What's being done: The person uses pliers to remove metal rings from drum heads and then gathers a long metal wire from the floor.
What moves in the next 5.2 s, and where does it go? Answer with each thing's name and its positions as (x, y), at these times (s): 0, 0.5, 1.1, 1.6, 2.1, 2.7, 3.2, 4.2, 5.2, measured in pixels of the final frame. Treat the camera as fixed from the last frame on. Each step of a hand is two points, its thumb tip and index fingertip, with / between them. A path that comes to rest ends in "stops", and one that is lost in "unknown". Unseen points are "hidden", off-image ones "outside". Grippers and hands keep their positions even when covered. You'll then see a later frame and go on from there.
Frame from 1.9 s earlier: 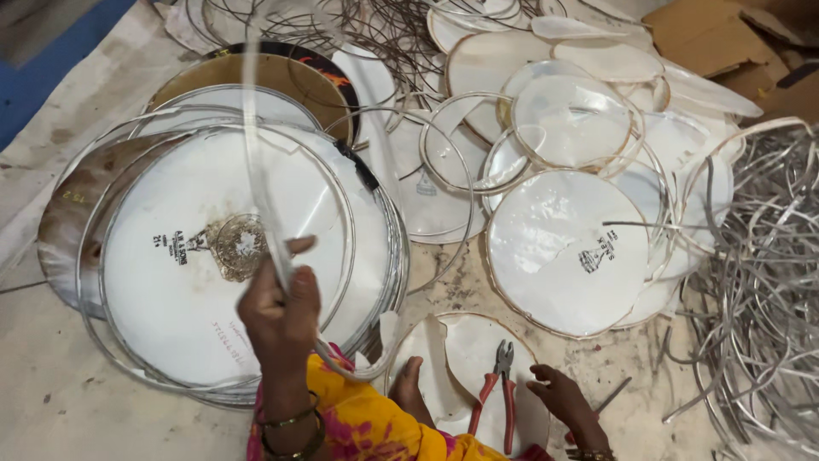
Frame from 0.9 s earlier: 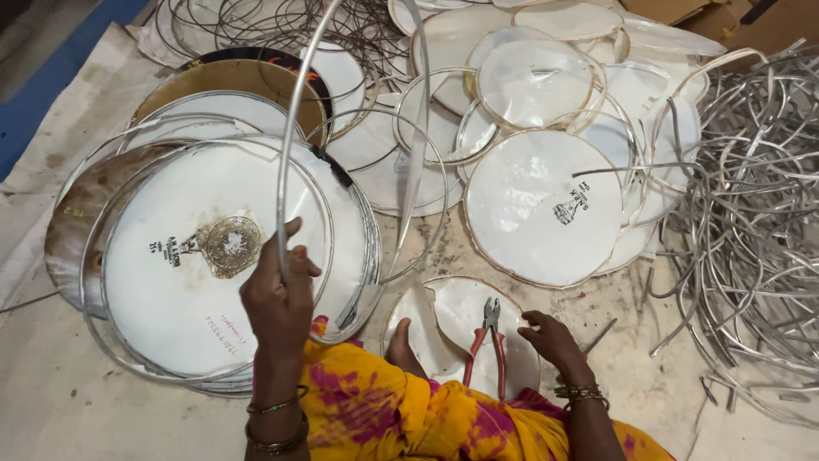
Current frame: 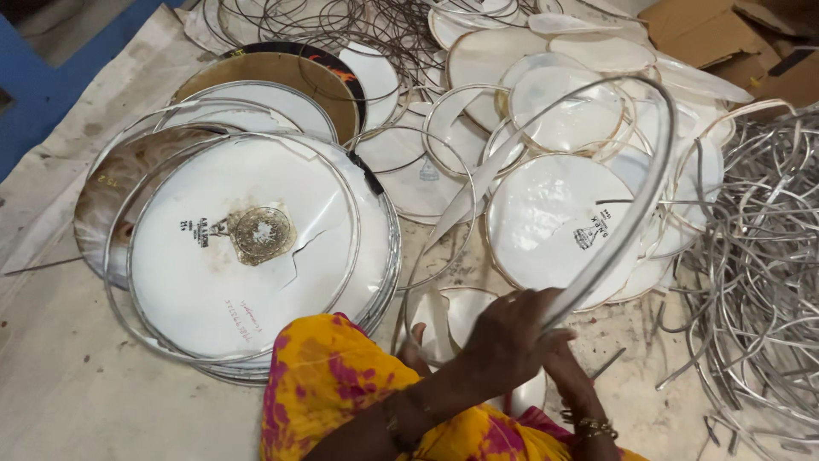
large metal hoop with torn white drum skin: (537, 224) (567, 241) (602, 249) (606, 259) (601, 261) (580, 198) (461, 117) (211, 199) (211, 199)
bare silver metal ring: (383, 211) (383, 211) (383, 211) (380, 170) (276, 188) (261, 256) (261, 257) (268, 253) (460, 292)
left hand: (566, 337)/(556, 293) (565, 290)/(552, 254) (429, 294)/(424, 280) (451, 248)/(444, 250) (229, 216)/(225, 198) (215, 329)/(209, 319) (216, 327)/(213, 315) (222, 324)/(226, 314) (509, 333)/(506, 315)
right hand: (523, 348)/(523, 328) (558, 341)/(558, 318) (617, 331)/(618, 320) (642, 327)/(641, 320) (640, 326)/(642, 320) (632, 300)/(636, 300) (565, 189)/(561, 206) (451, 269)/(446, 264) (520, 346)/(558, 313)

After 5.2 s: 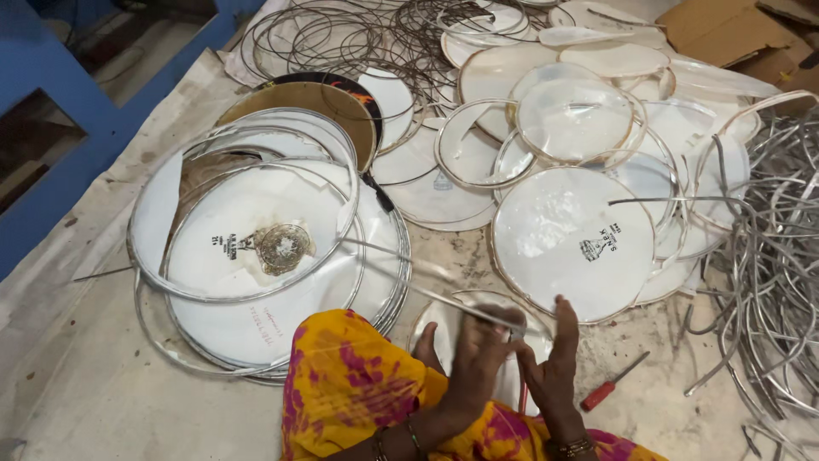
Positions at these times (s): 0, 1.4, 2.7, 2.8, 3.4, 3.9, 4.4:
bare silver metal ring: (442, 284) (489, 255) (462, 210) (469, 207) (521, 238) (523, 236) (514, 238)
red-handled pliers: (522, 391) (522, 391) (517, 355) (517, 353) (521, 354) (521, 355) (536, 332)
left hand: (500, 327)/(500, 311) (373, 241)/(385, 239) (400, 249)/(408, 241) (407, 254)/(414, 246) (448, 284)/(450, 277) (448, 283)/(450, 277) (439, 275)/(445, 276)
right hand: (520, 343)/(555, 310) (586, 311)/(585, 300) (496, 369)/(518, 365) (495, 371)/(520, 365) (502, 372)/(520, 366) (507, 370)/(521, 367) (531, 337)/(528, 337)

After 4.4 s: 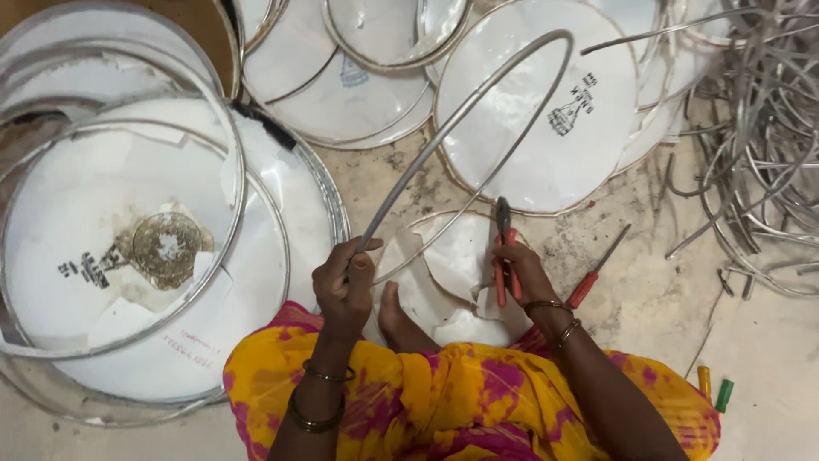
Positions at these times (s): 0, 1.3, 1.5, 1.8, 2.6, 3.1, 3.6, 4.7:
bare silver metal ring: (461, 159) (420, 194) (405, 224) (412, 230) (484, 196) (543, 128) (536, 141) (573, 288)
red-handled pliers: (505, 246) (680, 221) (704, 229) (722, 238) (739, 247) (745, 286) (696, 290) outside
left hand: (362, 250)/(373, 240) (173, 338)/(224, 328) (140, 336)/(191, 320) (129, 346)/(180, 327) outside (144, 433)/(201, 383) (121, 385)/(183, 284) outside/(129, 327)
right hand: (500, 247)/(495, 245) (625, 214)/(615, 190) (635, 226)/(625, 197) (643, 237)/(643, 208) (647, 242)/(667, 221) (719, 258)/(733, 245) (694, 255)/(668, 269) (790, 320)/outside

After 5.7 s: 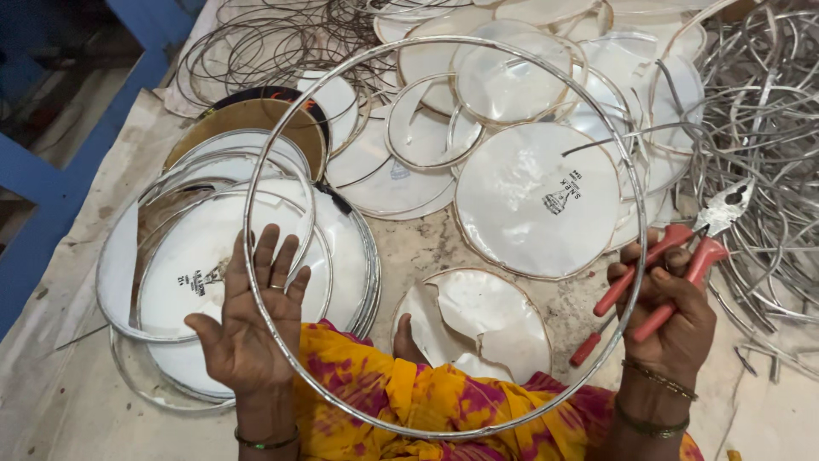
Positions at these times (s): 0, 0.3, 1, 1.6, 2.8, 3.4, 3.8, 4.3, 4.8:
bare silver metal ring: (445, 236) (434, 241) (415, 289) (466, 243) (450, 166) (449, 180) (464, 186) (451, 182) (498, 76)
red-handled pliers: (685, 252) (674, 253) (608, 244) (557, 266) (538, 269) (545, 266) (574, 254) (639, 256) (623, 269)
left hand: (183, 317)/(247, 231) (179, 336)/(229, 235) (203, 396)/(201, 234) (393, 232)/(384, 141) (474, 22)/(442, 22) (427, 31)/(404, 42) (428, 68)/(426, 75) (347, 45)/(352, 58) (195, 51)/(234, 70)
right hand: (657, 277)/(677, 259) (648, 273)/(665, 257) (601, 253)/(597, 247) (574, 250)/(569, 266) (537, 263)/(518, 269) (543, 264)/(522, 264) (566, 255)/(555, 251) (606, 260)/(604, 248) (622, 288)/(596, 267)

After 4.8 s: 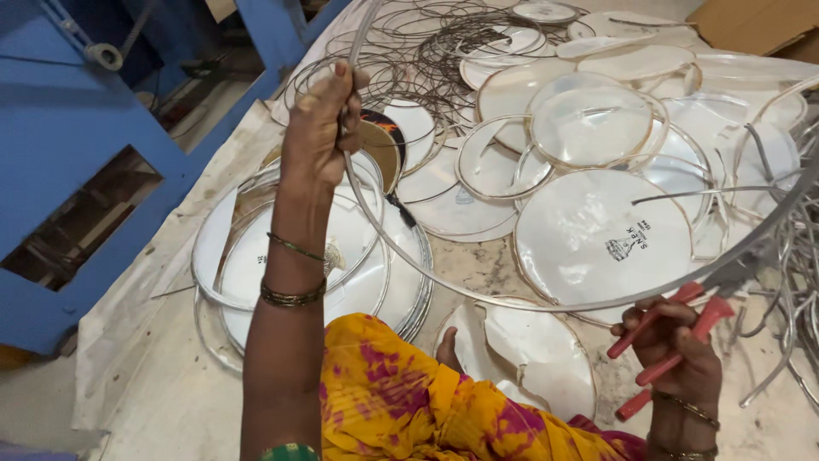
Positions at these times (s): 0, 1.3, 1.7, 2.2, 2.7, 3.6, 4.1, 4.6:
bare silver metal ring: (589, 109) (530, 76) (538, 93) (557, 88) (528, 84) (458, 138) (464, 193) (519, 321)
red-handled pliers: (691, 314) (482, 365) (478, 353) (486, 344) (484, 335) (522, 329) (541, 373) (482, 408)
left hand: (342, 65)/(364, 83) (316, 206)/(343, 198) (335, 220)/(361, 212) (346, 224)/(370, 215) (332, 241)/(356, 228) (337, 125)/(287, 83) (345, 125)/(345, 133) (502, 343)/(518, 344)
right hand: (688, 332)/(661, 307) (491, 414)/(453, 379) (488, 399)/(448, 360) (488, 383)/(457, 353) (482, 361)/(473, 340) (511, 355)/(520, 362) (533, 404)/(536, 391) (482, 422)/(478, 384)

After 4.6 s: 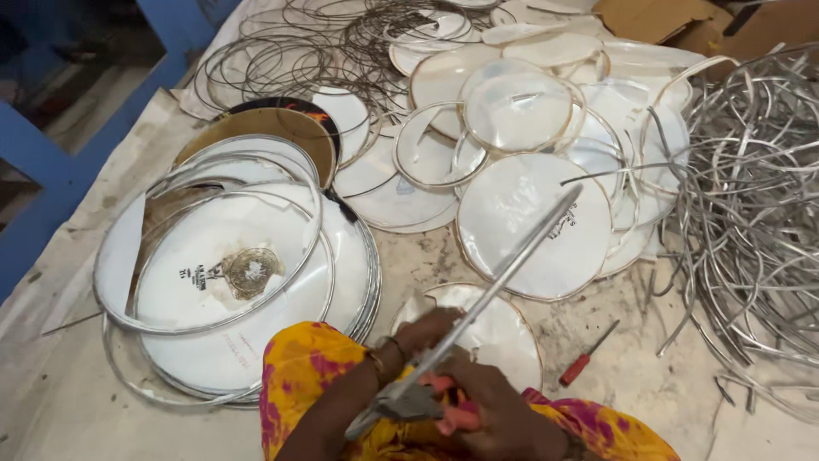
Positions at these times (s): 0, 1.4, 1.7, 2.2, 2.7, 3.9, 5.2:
bare silver metal ring: (467, 311) (443, 115) (426, 200) (506, 300) (406, 162) (453, 305) (563, 182)
red-handled pliers: (442, 405) (503, 284) (503, 333) (502, 401) (501, 314) (429, 385) (511, 299)
left hand: (452, 333)/(466, 332) (296, 85)/(313, 81) (328, 222)/(337, 223) (399, 291)/(416, 289) (259, 212)/(274, 212) (396, 322)/(410, 326) (434, 287)/(446, 286)
right hand: (443, 419)/(435, 381) (496, 311)/(501, 315) (480, 357)/(485, 350) (492, 386)/(486, 379) (502, 338)/(509, 349) (426, 403)/(419, 362) (504, 328)/(508, 332)

